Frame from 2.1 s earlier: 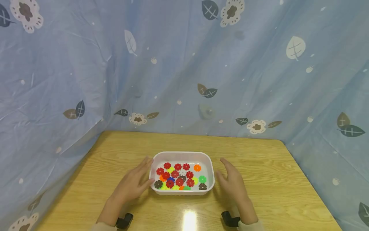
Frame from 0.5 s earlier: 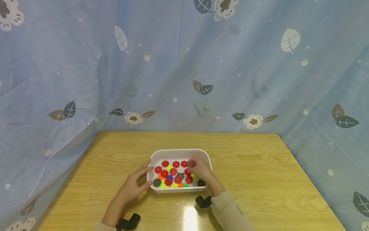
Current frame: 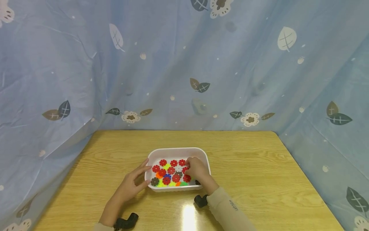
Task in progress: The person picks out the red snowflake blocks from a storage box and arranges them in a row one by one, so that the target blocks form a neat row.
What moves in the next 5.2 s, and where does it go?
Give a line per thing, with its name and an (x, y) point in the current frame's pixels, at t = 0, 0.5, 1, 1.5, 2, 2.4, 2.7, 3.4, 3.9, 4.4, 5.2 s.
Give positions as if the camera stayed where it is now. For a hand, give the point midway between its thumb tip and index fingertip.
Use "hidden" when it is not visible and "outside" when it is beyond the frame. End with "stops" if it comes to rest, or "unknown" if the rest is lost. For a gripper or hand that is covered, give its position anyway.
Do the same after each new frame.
red snowflake block: (186, 170) (185, 170) (185, 170) (184, 166) (183, 163) (185, 157) (190, 155) (219, 155) (220, 161) (218, 162) (217, 163)
right hand: (186, 171) (186, 171) (187, 170) (186, 166) (185, 163) (186, 158) (192, 155) (222, 155) (223, 161) (222, 163) (217, 158)

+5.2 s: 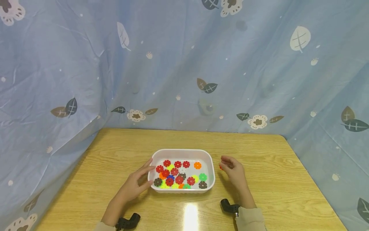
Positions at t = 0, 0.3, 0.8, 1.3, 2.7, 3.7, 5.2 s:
red snowflake block: (191, 181) (191, 181) (191, 181) (191, 181) (189, 177) (197, 158) (232, 167)
right hand: (222, 161) (210, 161) (195, 165) (187, 174) (188, 180) (197, 160) (233, 166)

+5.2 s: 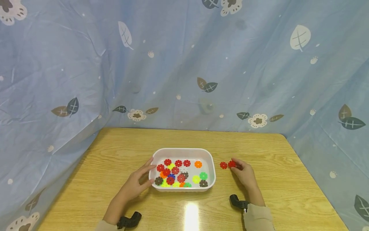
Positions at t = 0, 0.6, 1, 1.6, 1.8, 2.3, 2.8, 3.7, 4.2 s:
right hand: (234, 164) (233, 165) (235, 163) (229, 158) (223, 157) (206, 159) (186, 165) (178, 176) (179, 178)

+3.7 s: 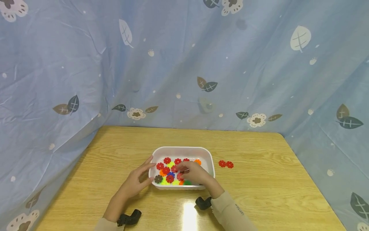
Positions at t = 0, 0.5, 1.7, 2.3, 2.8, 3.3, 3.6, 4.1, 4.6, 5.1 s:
red snowflake block: (180, 176) (181, 176) (180, 177) (179, 170) (181, 161) (195, 156) (210, 153) (229, 158) (237, 161) (238, 165)
right hand: (178, 175) (179, 176) (180, 178) (180, 170) (182, 162) (198, 156) (213, 153) (232, 158) (241, 161) (241, 164)

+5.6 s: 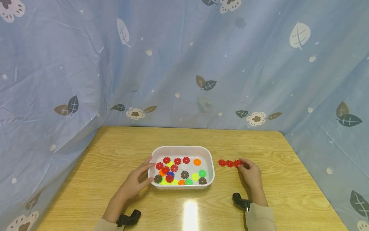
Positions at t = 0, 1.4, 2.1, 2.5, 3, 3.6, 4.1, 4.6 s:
right hand: (241, 163) (207, 158) (186, 155) (185, 154) (187, 157) (187, 160) (186, 164) (186, 164)

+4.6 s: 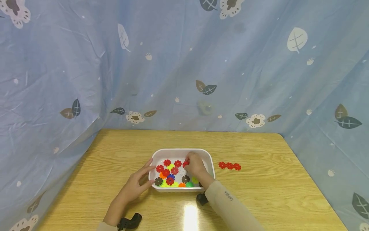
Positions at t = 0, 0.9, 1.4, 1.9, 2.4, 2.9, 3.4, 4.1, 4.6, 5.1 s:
red snowflake block: (186, 164) (185, 158) (192, 155) (214, 154) (239, 162) (245, 165) stops
right hand: (186, 166) (186, 157) (193, 156) (215, 155) (241, 161) (248, 164) (249, 167) (250, 163) (216, 156) (184, 161)

